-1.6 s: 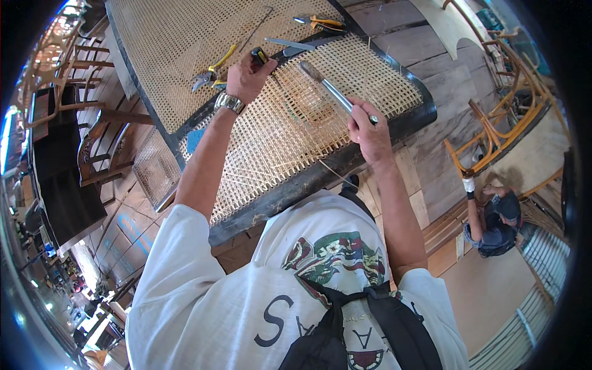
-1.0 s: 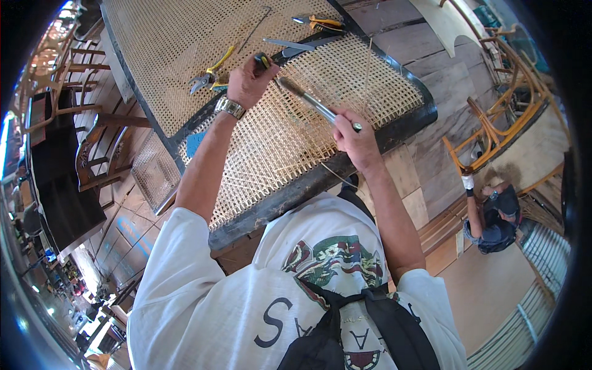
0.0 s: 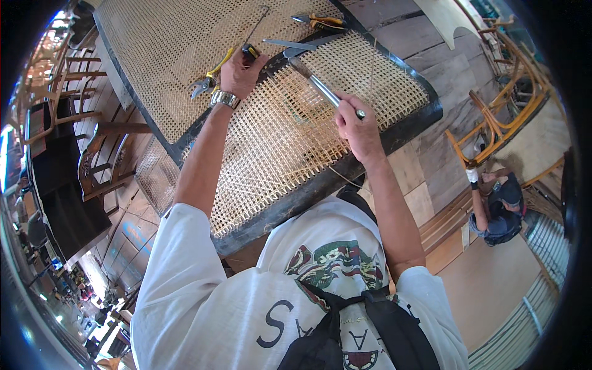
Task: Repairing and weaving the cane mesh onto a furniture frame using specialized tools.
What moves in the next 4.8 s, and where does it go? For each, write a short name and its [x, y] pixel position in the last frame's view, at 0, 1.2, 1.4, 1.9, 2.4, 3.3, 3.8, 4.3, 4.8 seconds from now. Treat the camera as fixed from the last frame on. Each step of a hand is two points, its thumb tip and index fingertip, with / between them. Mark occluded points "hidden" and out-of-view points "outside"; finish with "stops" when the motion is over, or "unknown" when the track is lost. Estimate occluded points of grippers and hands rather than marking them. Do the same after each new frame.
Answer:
metal-handled hammer: [323, 89] [307, 113] [329, 87] [321, 81] [325, 86] [328, 88] [324, 85] [318, 97] [338, 96]
black and yellow screwdriver: [251, 55] [247, 60] [255, 64] [251, 56] [240, 53] [250, 60] [261, 65] stops
left hand: [267, 59]/[256, 58] [263, 62]/[255, 60] [270, 67]/[263, 63] [267, 60]/[260, 58] [258, 57]/[251, 56] [266, 63]/[259, 61] [275, 69]/[266, 66] [277, 72]/[269, 68] [280, 73]/[273, 69]
right hand: [338, 104]/[330, 98] [323, 122]/[315, 117] [345, 102]/[335, 100] [338, 95]/[329, 92] [340, 102]/[329, 104] [344, 102]/[335, 99] [341, 98]/[332, 95] [345, 103]/[334, 103] [352, 111]/[340, 110]

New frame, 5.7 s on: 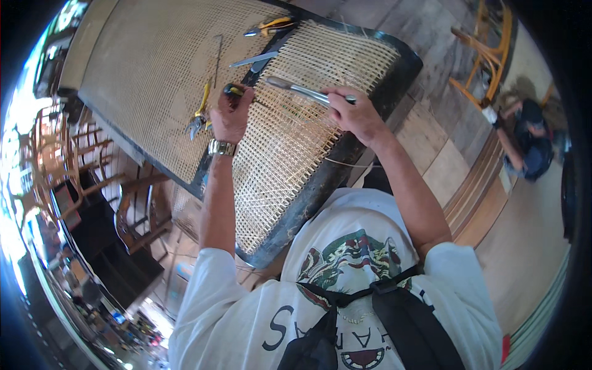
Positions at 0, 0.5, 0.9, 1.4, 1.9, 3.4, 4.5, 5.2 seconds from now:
metal-handled hammer: [308, 92] [310, 92] [314, 91] [313, 90] [305, 106] [343, 101] [349, 102] [344, 107]
black and yellow screwdriver: [237, 93] [246, 88] [238, 90] [239, 90] [243, 89] [229, 106] [250, 117] [263, 111]
left hand: [251, 91]/[245, 89] [260, 90]/[250, 86] [253, 89]/[248, 89] [253, 89]/[246, 90] [256, 90]/[248, 88] [244, 99]/[235, 101] [267, 112]/[257, 113] [282, 109]/[266, 111]
right hand: [328, 98]/[319, 98] [332, 98]/[322, 97] [334, 100]/[324, 98] [334, 97]/[325, 96] [331, 103]/[321, 103] [365, 108]/[355, 106] [373, 108]/[362, 104] [370, 111]/[358, 110]

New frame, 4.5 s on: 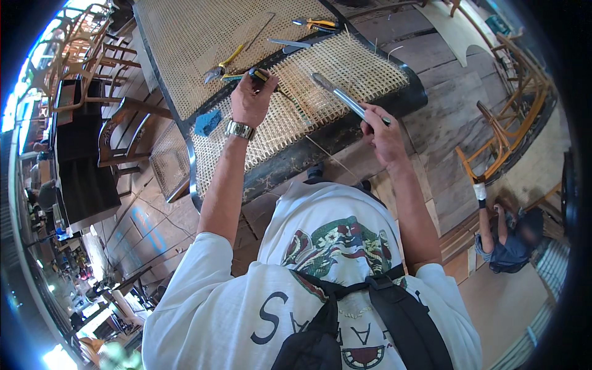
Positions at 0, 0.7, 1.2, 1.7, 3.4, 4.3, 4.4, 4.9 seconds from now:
metal-handled hammer: [347, 100] [340, 101] [338, 97] [335, 96] [351, 120] [362, 123] [366, 123] [372, 163]
black and yellow screwdriver: [261, 78] [274, 79] [275, 74] [269, 70] [278, 82] [281, 86] [286, 89] [256, 99]
left hand: [276, 79]/[268, 78] [290, 83]/[276, 81] [290, 80]/[275, 78] [284, 75]/[272, 72] [295, 89]/[280, 83] [299, 95]/[286, 88] [302, 97]/[288, 90] [272, 101]/[266, 97]
right hand: [366, 112]/[357, 107] [361, 112]/[352, 109] [356, 111]/[348, 106] [353, 106]/[345, 103] [375, 128]/[365, 123] [383, 139]/[373, 133] [390, 136]/[380, 129] [399, 174]/[387, 167]

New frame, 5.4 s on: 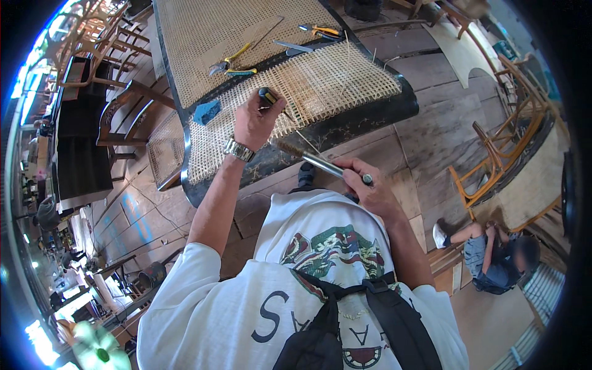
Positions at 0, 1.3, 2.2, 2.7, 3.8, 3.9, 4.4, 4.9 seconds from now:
metal-handled hammer: [322, 164] [306, 130] [329, 102] [320, 90] [274, 98] [275, 96] [279, 96] [285, 88]
black and yellow screwdriver: [270, 97] [265, 78] [247, 65] [269, 63] [248, 57] [249, 56] [256, 60] [252, 60]
left hand: [284, 102]/[276, 98] [279, 80]/[267, 80] [258, 64]/[250, 67] [279, 67]/[270, 67] [259, 58]/[252, 60] stops
right hand: [346, 170]/[336, 163] [323, 134]/[315, 130] [341, 113]/[337, 109] [331, 101]/[327, 98] [290, 102]/[287, 101] [288, 101]/[285, 101] [293, 98]/[290, 99] [296, 95]/[293, 95]

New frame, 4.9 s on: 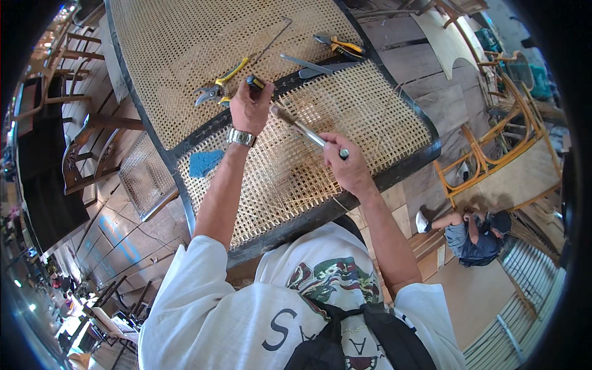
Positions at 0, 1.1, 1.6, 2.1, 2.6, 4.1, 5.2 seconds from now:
metal-handled hammer: [309, 133] [255, 136] [356, 132] [363, 144] [341, 142] [220, 122] [220, 122]
black and yellow screwdriver: [256, 85] [240, 139] [242, 75] [264, 75] [246, 137] [207, 116] [207, 116]
loose cane strand: [342, 206] [342, 206] [342, 206] [342, 206] [342, 206] [342, 206] [320, 226]
left hand: [271, 86]/[260, 87] [256, 129]/[260, 134] [250, 71]/[249, 69] [279, 79]/[270, 75] [237, 116]/[247, 122] [298, 196]/[299, 180] [298, 257]/[299, 261]
right hand: [326, 147]/[318, 141] [277, 173]/[270, 158] [377, 164]/[373, 148] [386, 173]/[380, 157] [364, 179]/[360, 160] [390, 125]/[393, 132] [355, 169]/[345, 166]

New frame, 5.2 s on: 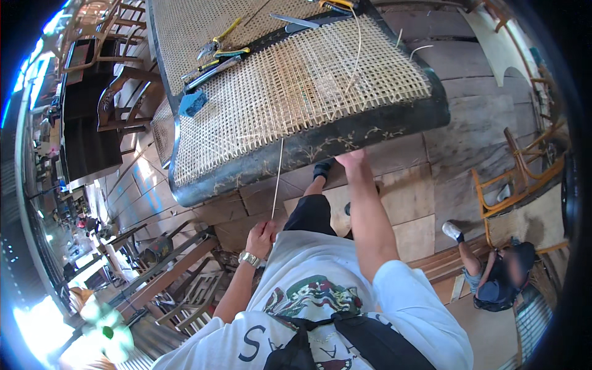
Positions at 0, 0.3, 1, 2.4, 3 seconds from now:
loose cane strand: [278, 180] [292, 159] stops
left hand: [271, 224]/[273, 229] [251, 240]/[254, 244] [253, 215]/[252, 210] [330, 142]/[332, 145] [334, 166]/[333, 166]
right hand: [352, 137]/[340, 132] [333, 136]/[325, 131] [328, 146]/[321, 142] [461, 193]/[462, 194] [450, 106]/[450, 107]

